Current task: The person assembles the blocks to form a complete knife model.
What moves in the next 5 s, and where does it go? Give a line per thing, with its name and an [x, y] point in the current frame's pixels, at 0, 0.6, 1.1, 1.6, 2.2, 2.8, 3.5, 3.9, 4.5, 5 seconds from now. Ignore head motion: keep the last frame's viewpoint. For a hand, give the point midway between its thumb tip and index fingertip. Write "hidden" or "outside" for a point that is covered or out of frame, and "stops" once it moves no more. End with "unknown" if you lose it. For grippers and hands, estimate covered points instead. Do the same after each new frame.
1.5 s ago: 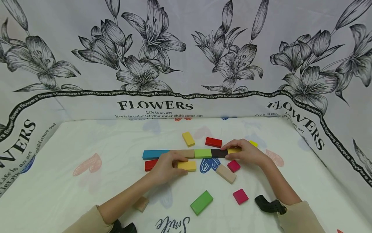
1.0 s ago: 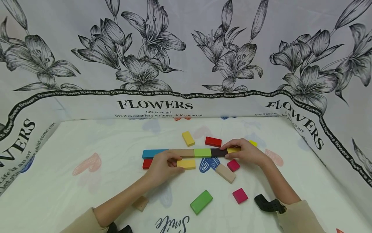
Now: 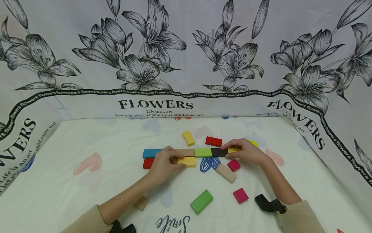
plain wooden block: [141, 203] [141, 203] [141, 203] [141, 203] [141, 203] [136, 200] [143, 184] [163, 168] [183, 155] [185, 162]
left hand: [181, 163] [181, 162] [181, 162] [175, 160] [142, 175] [135, 201] [142, 187] [162, 171] [181, 156] [183, 163]

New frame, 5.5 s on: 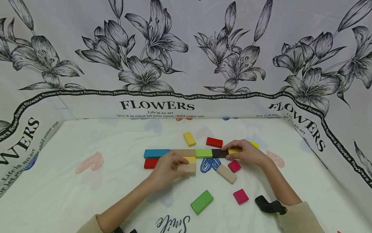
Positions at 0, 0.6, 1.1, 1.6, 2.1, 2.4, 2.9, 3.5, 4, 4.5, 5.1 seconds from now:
red rectangular block: [151, 164] [151, 164] [151, 164] [151, 164] [151, 164] [151, 164] [151, 164] [155, 162] [156, 165] [159, 166] [176, 175]
left hand: [185, 169] [185, 174] [184, 172] [183, 170] [183, 170] [183, 170] [165, 163] [150, 166] [150, 168] [154, 169] [171, 177]

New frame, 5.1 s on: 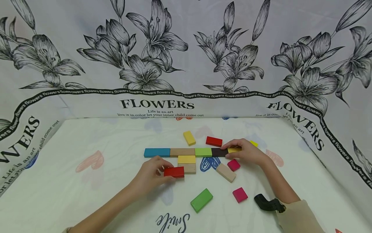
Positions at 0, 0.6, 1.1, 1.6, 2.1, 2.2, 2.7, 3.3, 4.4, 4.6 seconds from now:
red rectangular block: [174, 172] [183, 179] [184, 179] [186, 178] stops
left hand: [170, 175] [179, 182] [178, 181] [180, 178] [181, 177] [181, 177] [181, 175] [177, 163] [178, 168] [178, 168]

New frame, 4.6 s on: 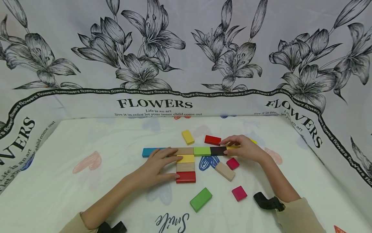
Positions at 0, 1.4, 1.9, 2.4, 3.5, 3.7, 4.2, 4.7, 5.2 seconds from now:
plain wooden block: [225, 172] [224, 171] [224, 172] [223, 172] [204, 158] [204, 159] [203, 163] stops
right hand: [219, 149] [218, 172] [217, 174] [216, 174] [197, 159] [197, 160] [198, 164] [202, 164] [202, 166]

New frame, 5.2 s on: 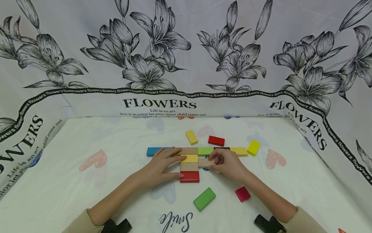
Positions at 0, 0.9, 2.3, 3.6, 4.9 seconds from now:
green rectangular block: [205, 199] [205, 199] [205, 199] [210, 170] [209, 169]
right hand: [205, 165] [204, 163] [203, 194] [210, 171] [208, 172]

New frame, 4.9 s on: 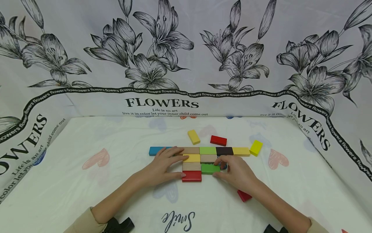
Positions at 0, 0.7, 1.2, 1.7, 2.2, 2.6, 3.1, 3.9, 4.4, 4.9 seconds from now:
yellow rectangular block: [194, 137] [194, 137] [194, 137] [194, 137] [194, 137] [193, 135] [192, 135] [196, 135] [201, 141] [205, 155]
right hand: [210, 171] [210, 169] [210, 169] [206, 152] [192, 139] [188, 137] [188, 135] [189, 134] [195, 141] [198, 156]

